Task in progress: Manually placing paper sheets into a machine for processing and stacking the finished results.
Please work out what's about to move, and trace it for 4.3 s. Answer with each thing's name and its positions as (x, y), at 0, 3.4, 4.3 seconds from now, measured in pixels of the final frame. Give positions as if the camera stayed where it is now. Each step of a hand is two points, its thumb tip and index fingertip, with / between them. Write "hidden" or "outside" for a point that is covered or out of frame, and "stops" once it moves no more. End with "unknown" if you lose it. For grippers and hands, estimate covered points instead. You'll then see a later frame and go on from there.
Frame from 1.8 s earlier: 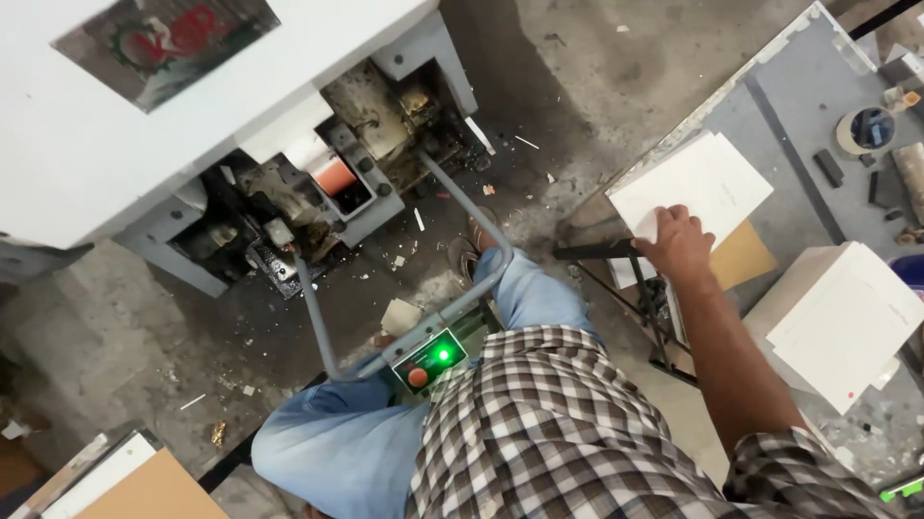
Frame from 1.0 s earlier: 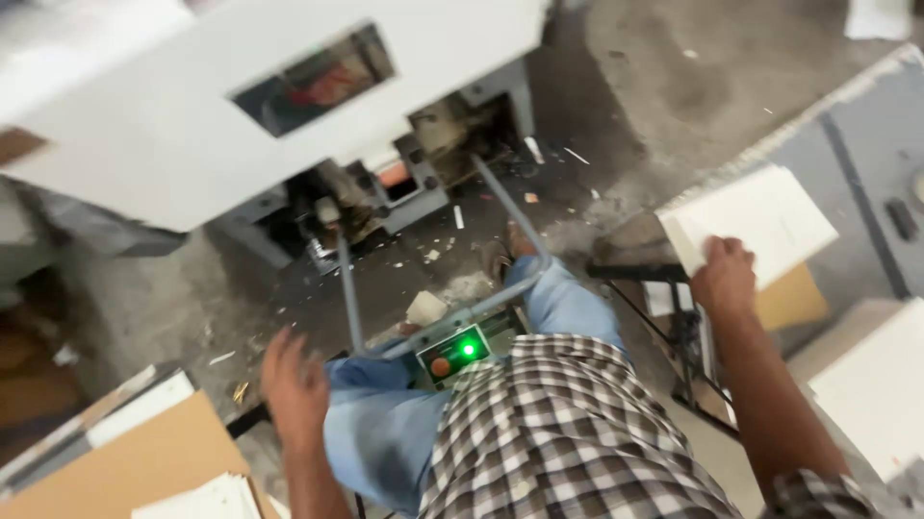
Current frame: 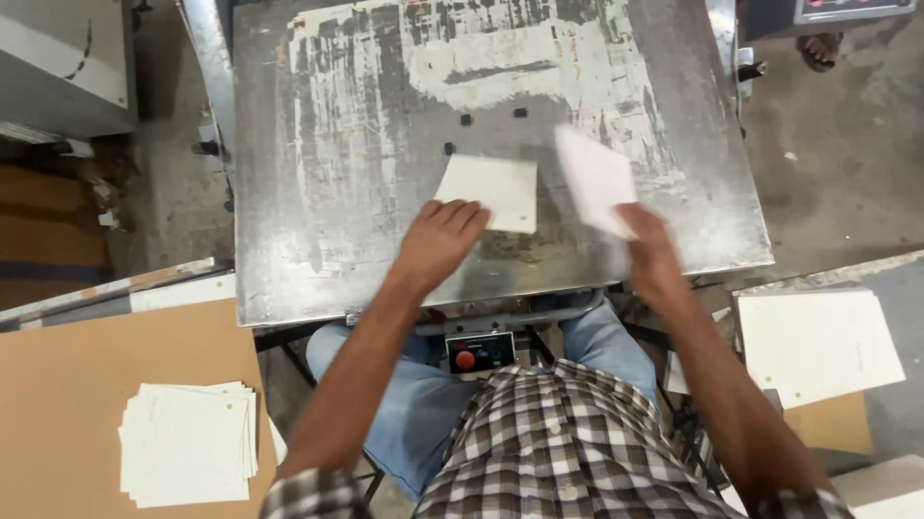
white paper sheet: (488, 193) hidden (190, 444)
white paper sheet: (596, 180) hidden (512, 172)
white paper sheet: (823, 346) (835, 341) (908, 327)
left hand: (465, 231)/(480, 210) (314, 376)/(309, 367) (507, 235)/(519, 214)
right hand: (633, 242)/(623, 210) (754, 356)/(780, 336) (892, 343)/(897, 339)

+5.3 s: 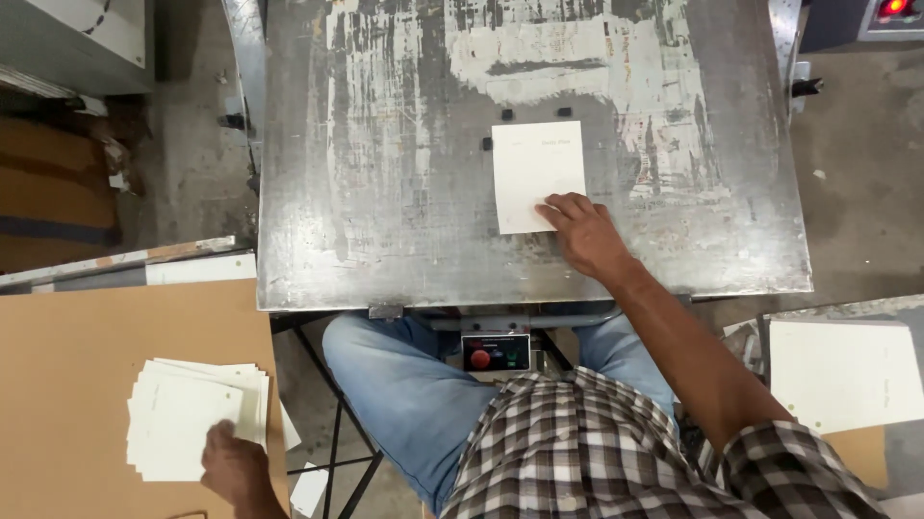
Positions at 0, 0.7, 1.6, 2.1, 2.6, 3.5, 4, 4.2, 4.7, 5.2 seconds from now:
white paper sheet: (539, 176) (538, 180) hidden hidden hidden (538, 177) (465, 218) (212, 263) (197, 436) (195, 436)
white paper sheet: (846, 375) (846, 375) (846, 375) (857, 361) (854, 362) outside (596, 204) (561, 197) (534, 180) (534, 180)
left hand: (230, 441)/(228, 428) (368, 423)/(350, 406) unknown
right hand: (567, 232)/(543, 207) (552, 241)/(541, 207) (656, 252)/(670, 230) (761, 366)/(807, 353) (774, 369)/(802, 353) (922, 378)/outside (620, 262)/(601, 230) (581, 258)/(564, 227) (562, 234)/(543, 210) (559, 237)/(539, 210)

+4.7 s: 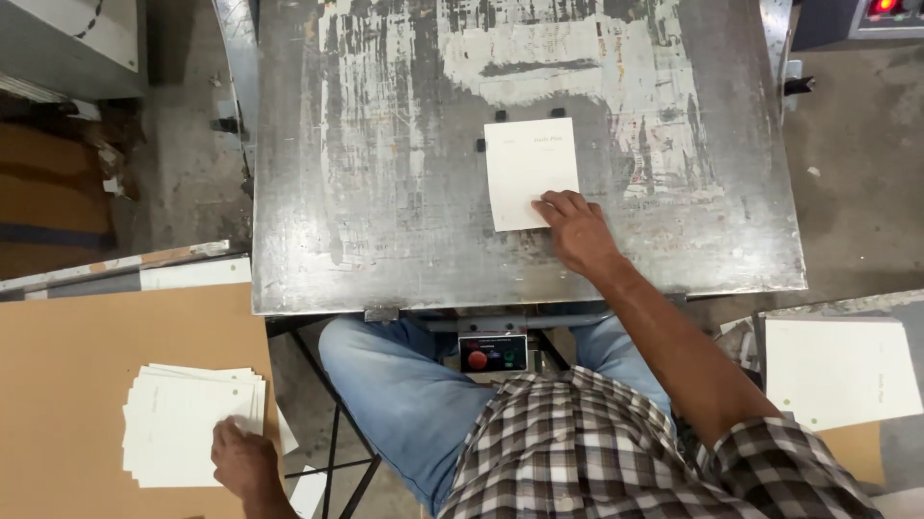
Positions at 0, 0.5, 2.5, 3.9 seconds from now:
white paper sheet: (531, 173) (531, 174) hidden (365, 204)
white paper sheet: (842, 372) (842, 372) (858, 352) (580, 205)
left hand: (246, 435)/(235, 420) (307, 428)/(292, 409) unknown
right hand: (560, 227)/(540, 204) (557, 231)/(537, 204) (763, 359)/(790, 337) (601, 261)/(582, 229)

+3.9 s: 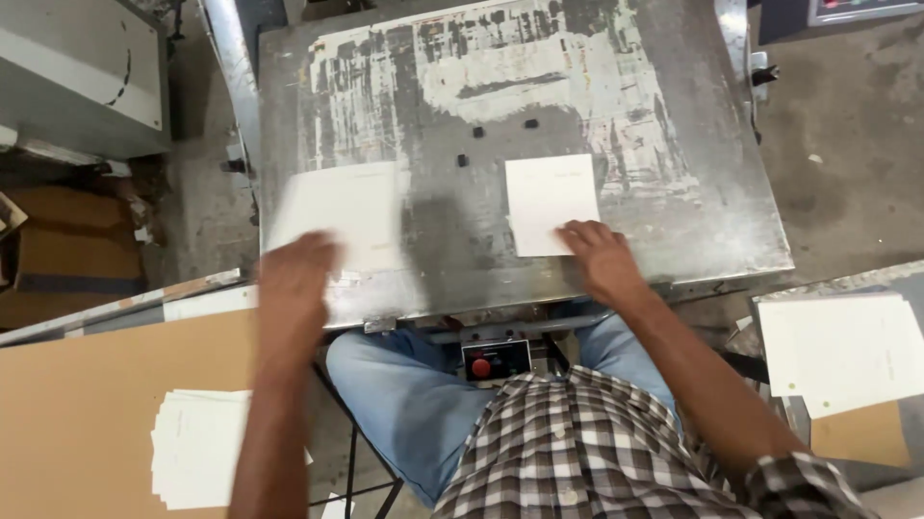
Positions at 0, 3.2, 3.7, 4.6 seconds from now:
white paper sheet: (341, 219) hidden (214, 441) (214, 441)
white paper sheet: (552, 205) hidden (520, 95) (323, 207)
white paper sheet: (846, 353) (859, 335) (850, 342) (562, 203)
right hand: (583, 259)/(562, 230) (766, 349)/(791, 332) (824, 360)/(822, 342) (593, 258)/(572, 226)

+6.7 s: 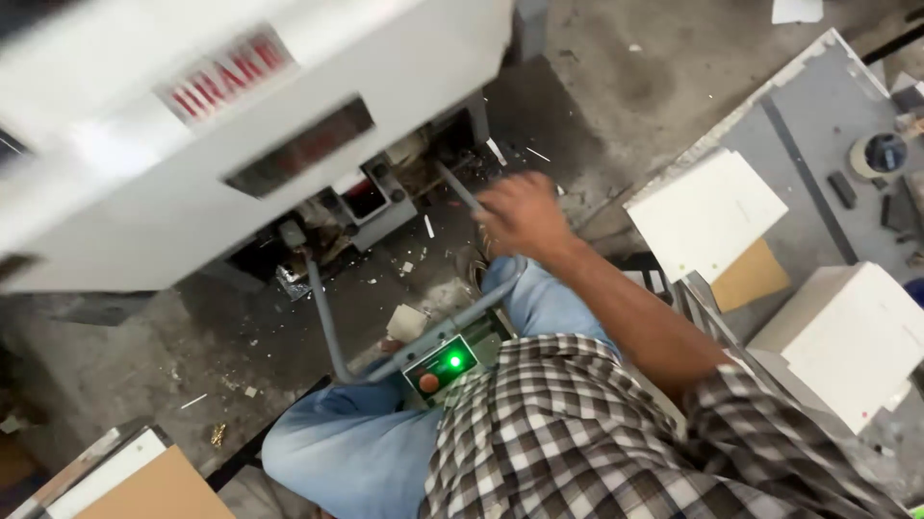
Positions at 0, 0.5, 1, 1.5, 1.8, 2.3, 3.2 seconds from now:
white paper sheet: hidden hidden hidden (280, 124) (362, 207) (281, 322) outside
white paper sheet: (707, 215) (717, 210) (719, 212) (705, 211) (736, 165) (412, 218) (355, 225)
right hand: (484, 218)/(483, 199) (653, 252)/(677, 226) (674, 253)/(677, 224) (748, 211)/(746, 206) (742, 185)/(739, 173) (467, 247)/(434, 231) (415, 256)/(387, 242)

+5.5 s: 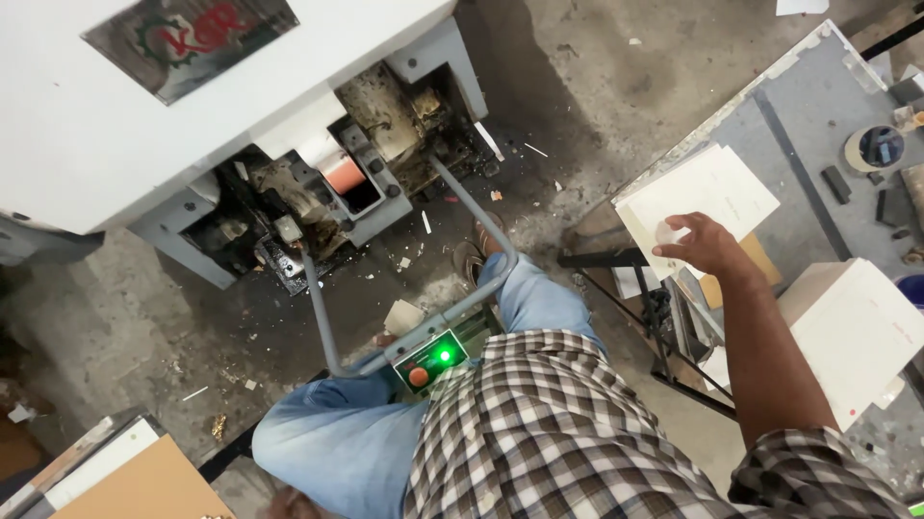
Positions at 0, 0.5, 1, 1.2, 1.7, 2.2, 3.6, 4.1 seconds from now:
white paper sheet: hidden (239, 64) (345, 201) (340, 215) outside outside hidden hidden
white paper sheet: (700, 209) (703, 216) (723, 174) (602, 135) (339, 219) (314, 221) hidden hidden
right hand: (655, 251)/(673, 223) (693, 243)/(687, 224) (728, 197)/(731, 180) (623, 174)/(630, 152) (426, 246)/(393, 230) (406, 240)/(378, 229) (487, 220)/(486, 199) (636, 255)/(669, 222)

